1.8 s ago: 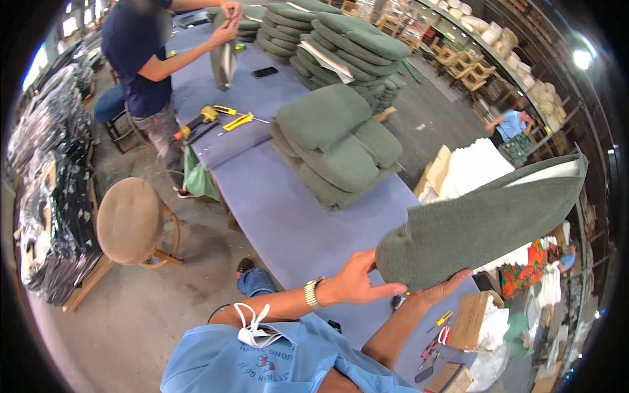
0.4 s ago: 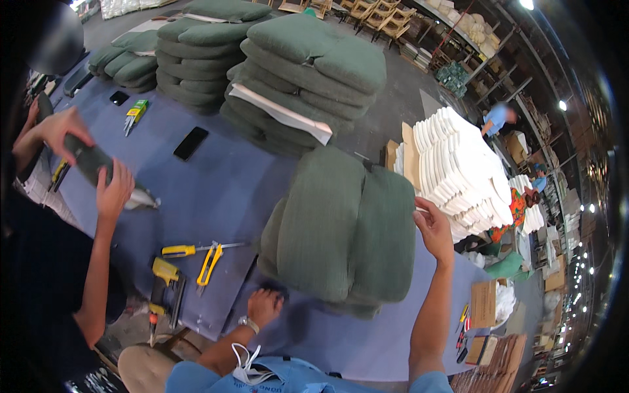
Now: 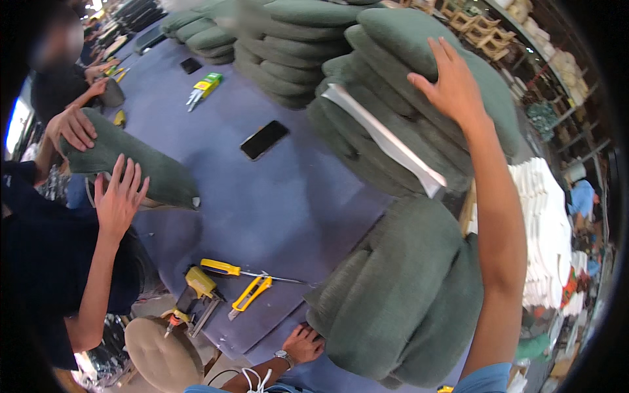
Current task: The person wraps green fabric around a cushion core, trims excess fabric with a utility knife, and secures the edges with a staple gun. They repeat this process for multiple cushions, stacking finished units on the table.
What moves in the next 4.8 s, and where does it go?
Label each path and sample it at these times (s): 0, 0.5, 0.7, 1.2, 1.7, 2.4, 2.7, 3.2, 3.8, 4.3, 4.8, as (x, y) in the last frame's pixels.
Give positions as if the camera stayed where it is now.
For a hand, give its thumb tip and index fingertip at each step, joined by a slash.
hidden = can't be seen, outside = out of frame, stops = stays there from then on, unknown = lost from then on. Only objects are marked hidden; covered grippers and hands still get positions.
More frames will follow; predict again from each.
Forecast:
green fabric cushion: (408, 41) outside (493, 1) outside outside outside outside outside outside outside outside
short yellow utility knife: hidden hidden hidden hidden outside outside outside outside (440, 381) outside outside
left hand: (319, 348)/(320, 340) (328, 337)/(335, 324) (324, 334)/(332, 319) (285, 354)/(285, 344) outside outside outside outside outside outside unknown
right hand: (419, 73)/(436, 43) outside unknown

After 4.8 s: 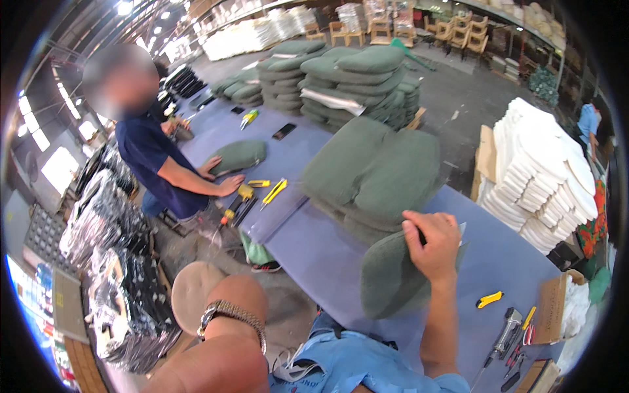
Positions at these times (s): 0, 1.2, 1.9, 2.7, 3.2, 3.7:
green fabric cushion: (398, 273) (402, 273) (397, 274) (400, 279) (404, 280) (412, 281)
right hand: (405, 225)/(407, 217) (414, 228)/(415, 220) (413, 225)/(412, 218) (417, 235)/(417, 228) (419, 245)/(421, 238) (409, 243)/(413, 238)

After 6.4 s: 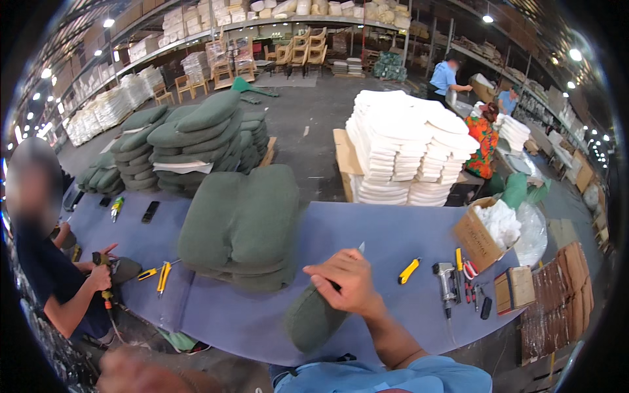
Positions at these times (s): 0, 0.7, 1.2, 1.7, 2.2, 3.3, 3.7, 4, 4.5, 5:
green fabric cushion: (316, 314) (311, 298) (320, 302) (328, 304) (334, 307) (332, 285) (322, 285) (317, 289) (312, 280) (315, 282)
right hand: (314, 275)/(308, 271) (308, 274)/(304, 270) (310, 264)/(304, 260) (304, 261)/(298, 256) (366, 241)/(357, 239) (347, 222)/(344, 231) (335, 218)/(333, 227) (322, 224)/(321, 232) (316, 229)/(317, 236) (327, 229)/(327, 235)

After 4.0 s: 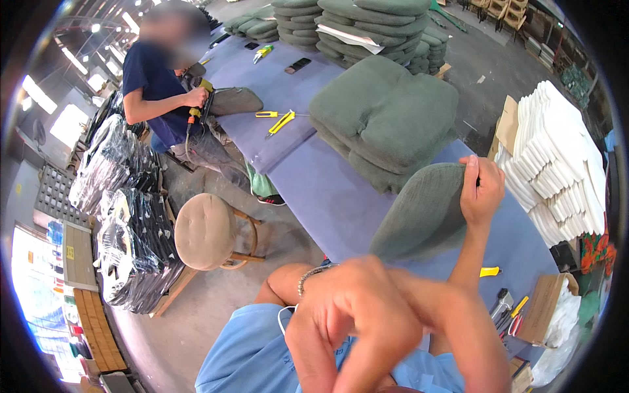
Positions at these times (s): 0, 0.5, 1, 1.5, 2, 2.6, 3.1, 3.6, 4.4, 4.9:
green fabric cushion: (423, 213) (426, 202) (428, 205) (426, 221) (432, 199) (437, 198) (425, 216) (430, 223) (433, 225) (416, 220)
left hand: outside outside outside outside outside (437, 350)/(452, 338) outside outside outside unknown
right hand: (472, 157)/(465, 164) (464, 156)/(459, 164) (475, 164)/(470, 170) (476, 168)/(470, 174) (474, 165)/(466, 171) (476, 165)/(470, 170) (476, 165)/(468, 170) (489, 178)/(479, 177) (481, 179)/(473, 181) (454, 172)/(453, 178)

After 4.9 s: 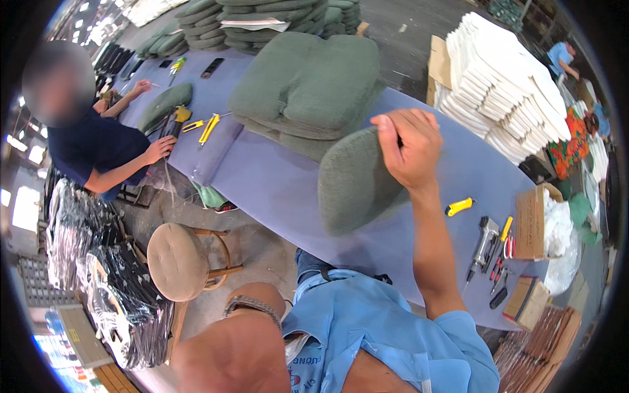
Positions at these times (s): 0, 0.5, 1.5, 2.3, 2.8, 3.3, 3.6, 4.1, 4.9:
green fabric cushion: (359, 180) (370, 185) (281, 244) (269, 262) (284, 254) (340, 260) (377, 262) (444, 236) (426, 240)
right hand: (382, 118)/(384, 125) (378, 122)/(384, 129) (398, 213)/(389, 204) unknown

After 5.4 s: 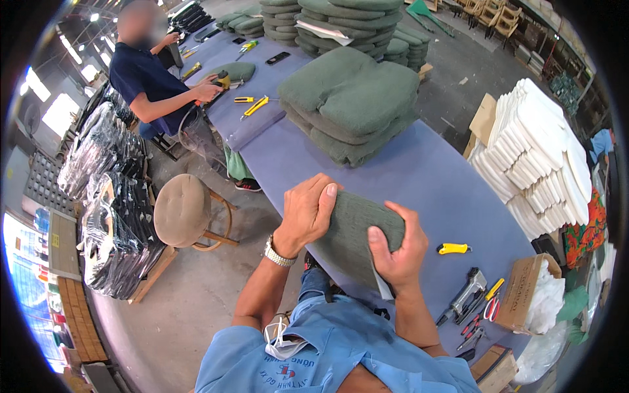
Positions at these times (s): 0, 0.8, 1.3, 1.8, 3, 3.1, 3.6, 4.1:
green fabric cushion: (354, 238) (309, 220) (323, 211) (311, 199) (316, 183) (312, 178) (313, 186) (305, 200)
left hand: (338, 189)/(340, 194) (291, 134)/(309, 153) (310, 148)/(326, 161) (304, 155)/(319, 161) (300, 169)/(307, 171) (298, 171)/(306, 174) (297, 178)/(306, 180) (274, 165)/(290, 167)
right hand: (366, 229)/(385, 206) (305, 175)/(310, 177) (318, 162)/(326, 172) (306, 162)/(316, 169) (304, 167)/(313, 176) (322, 161)/(320, 170) (306, 169)/(303, 164) (298, 173)/(300, 163)

